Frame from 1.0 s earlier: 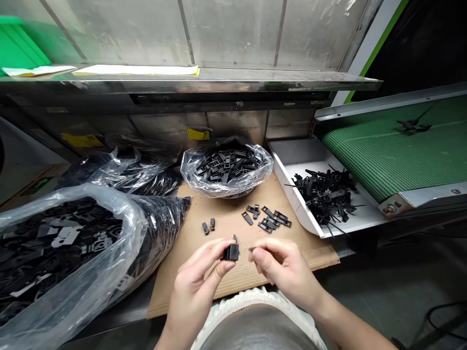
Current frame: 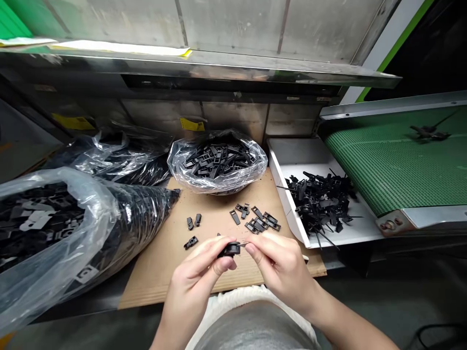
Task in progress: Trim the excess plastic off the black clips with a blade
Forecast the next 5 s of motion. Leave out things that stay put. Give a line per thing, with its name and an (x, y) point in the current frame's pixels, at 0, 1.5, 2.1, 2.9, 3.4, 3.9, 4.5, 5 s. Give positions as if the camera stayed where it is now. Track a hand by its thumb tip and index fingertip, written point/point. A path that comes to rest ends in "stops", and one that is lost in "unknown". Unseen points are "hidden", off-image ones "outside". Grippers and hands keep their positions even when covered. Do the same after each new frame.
slim craft knife: (250, 245) (207, 256) (205, 257) (230, 278) (206, 264) (200, 263) (226, 241) (230, 266)
short black plastic clip: (231, 250) (188, 258) (174, 276) (189, 269) (200, 258) (189, 259) (189, 267) (177, 265)
left hand: (229, 258)/(235, 245) (188, 266)/(196, 253) (175, 281)/(183, 270) (189, 282)/(195, 263) (197, 268)/(205, 251) (188, 273)/(194, 259) (190, 274)/(196, 261) (177, 270)/(183, 259)
right hand: (251, 248)/(243, 256) (206, 263)/(201, 251) (203, 262)/(191, 255) (203, 270)/(210, 276) (209, 273)/(198, 267) (203, 271)/(193, 287) (207, 235)/(203, 245) (199, 286)/(180, 275)

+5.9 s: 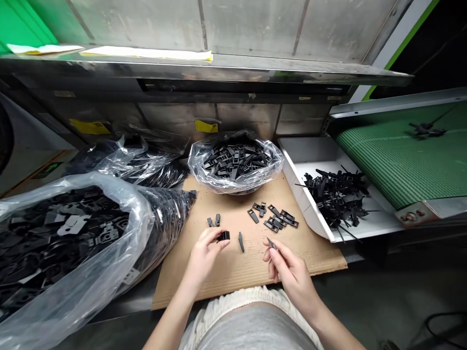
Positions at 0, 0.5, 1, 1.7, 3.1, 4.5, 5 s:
slim craft knife: (274, 248) (245, 263) (256, 258) (251, 267) (244, 254) (255, 257) (253, 260)
short black plastic clip: (223, 236) (232, 260) (236, 259) (231, 256) (230, 255) (233, 254) (235, 263)
left hand: (226, 240)/(226, 235) (232, 265)/(236, 251) (236, 266)/(243, 249) (232, 267)/(236, 249) (231, 261)/(235, 248) (235, 265)/(241, 251) (236, 273)/(243, 263)
right hand: (269, 251)/(260, 244) (248, 271)/(238, 266) (262, 253)/(257, 269) (250, 268)/(253, 291) (249, 256)/(243, 270) (257, 268)/(243, 249) (254, 265)/(244, 256)

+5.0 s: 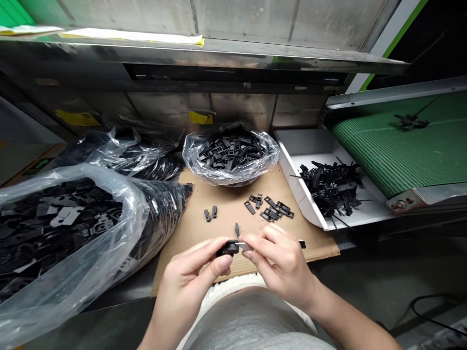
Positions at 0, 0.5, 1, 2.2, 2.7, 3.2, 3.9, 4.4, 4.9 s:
slim craft knife: (247, 246) (256, 243) (249, 251) (267, 256) (270, 237) (259, 228) (240, 242) (264, 213) (252, 219)
short black plastic clip: (228, 249) (236, 251) (237, 256) hidden hidden hidden hidden hidden hidden
long black slotted clip: (237, 230) (237, 230) (237, 230) (237, 230) (247, 237) (226, 250) (228, 245) (227, 243) (227, 249)
left hand: (229, 258)/(236, 248) (221, 258)/(240, 244) (222, 260)/(243, 250) (204, 238)/(204, 232) (243, 240)/(244, 235) (231, 257)/(237, 239) (223, 256)/(230, 241) (226, 255)/(232, 240) (229, 254)/(235, 243)
right hand: (247, 250)/(238, 242) (260, 243)/(256, 259) (249, 250)/(251, 269) (255, 242)/(245, 237) (252, 241)/(252, 234) (252, 248)/(247, 220) (245, 248)/(239, 243) (270, 216)/(262, 218) (241, 223)/(244, 242)

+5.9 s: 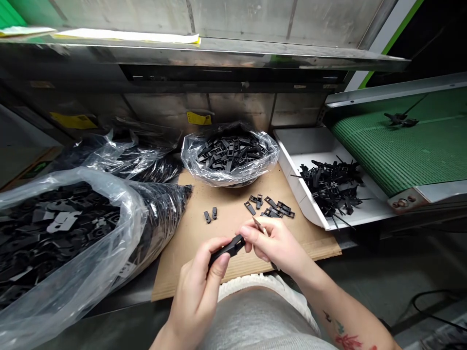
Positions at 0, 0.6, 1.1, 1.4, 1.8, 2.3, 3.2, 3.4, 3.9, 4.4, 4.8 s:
slim craft knife: (263, 231) (264, 231) (280, 260) (284, 255) (289, 255) (286, 251) (257, 240) (260, 241) (294, 242) stops
left hand: (225, 255)/(230, 243) (226, 242)/(229, 242) (220, 239)/(226, 243) (219, 243)/(226, 245) (220, 245)/(225, 247) (221, 242)/(226, 244) (215, 238)/(221, 240) (222, 237)/(226, 236) (225, 239)/(232, 239) (225, 240)/(230, 236) (226, 240)/(233, 240)
right hand: (239, 230)/(244, 247) (240, 232)/(250, 256) (260, 258)/(244, 249) (259, 261)/(242, 251) (260, 262)/(251, 266) (256, 258)/(245, 256) (256, 245)/(246, 246) (251, 245)/(242, 237) (265, 248)/(253, 247) (271, 248)/(259, 254) (267, 250)/(257, 258)

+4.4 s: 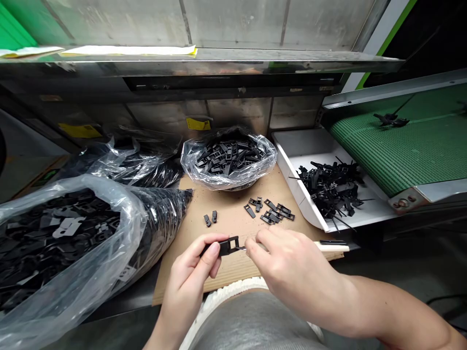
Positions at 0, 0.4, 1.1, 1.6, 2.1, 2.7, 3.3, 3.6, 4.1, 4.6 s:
slim craft knife: (292, 248) (290, 248) (249, 251) (282, 249) (270, 240) (256, 248) (249, 245) (247, 245) (264, 216) (257, 237)
long black slotted clip: (225, 246) (227, 248) (225, 247) (227, 248) (230, 249) (233, 251) (231, 250) (232, 250) (233, 259) (224, 256)
left hand: (220, 243)/(227, 239) (221, 243)/(229, 243) (219, 242)/(226, 239) (223, 242)/(229, 243) (225, 249)/(232, 240) (231, 262)/(238, 249) (226, 263)/(234, 249) (226, 265)/(235, 250) (226, 265)/(234, 250) (233, 259)/(235, 252)
right hand: (266, 251)/(254, 257) (262, 253)/(253, 261) (257, 253)/(245, 254) (252, 255)/(245, 258) (252, 247)/(247, 242) (265, 256)/(250, 241) (254, 251)/(244, 245) (255, 252)/(245, 247) (269, 226)/(260, 226) (237, 241)/(240, 273)

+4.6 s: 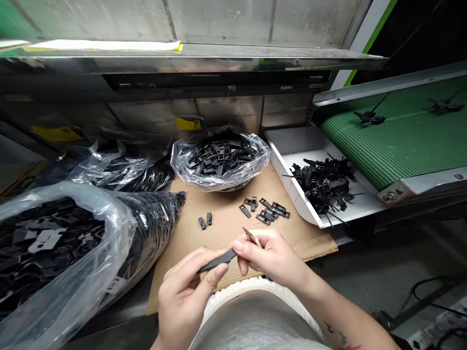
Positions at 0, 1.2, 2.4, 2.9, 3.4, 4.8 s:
slim craft knife: (252, 238) (233, 251) (233, 239) (237, 249) (231, 255) (249, 245)
long black slotted clip: (219, 261) (215, 249) (217, 252) (213, 248) (216, 253) (220, 262)
left hand: (228, 263)/(230, 255) (216, 251)/(221, 244) (219, 253)/(221, 247) (214, 241)/(222, 251) (215, 248)/(222, 254) (222, 256)/(227, 273)
right hand: (232, 244)/(236, 277) (237, 259)/(227, 252) (239, 244)/(230, 243) (245, 252)/(234, 254) (236, 257)/(229, 260) (232, 264)/(227, 256)

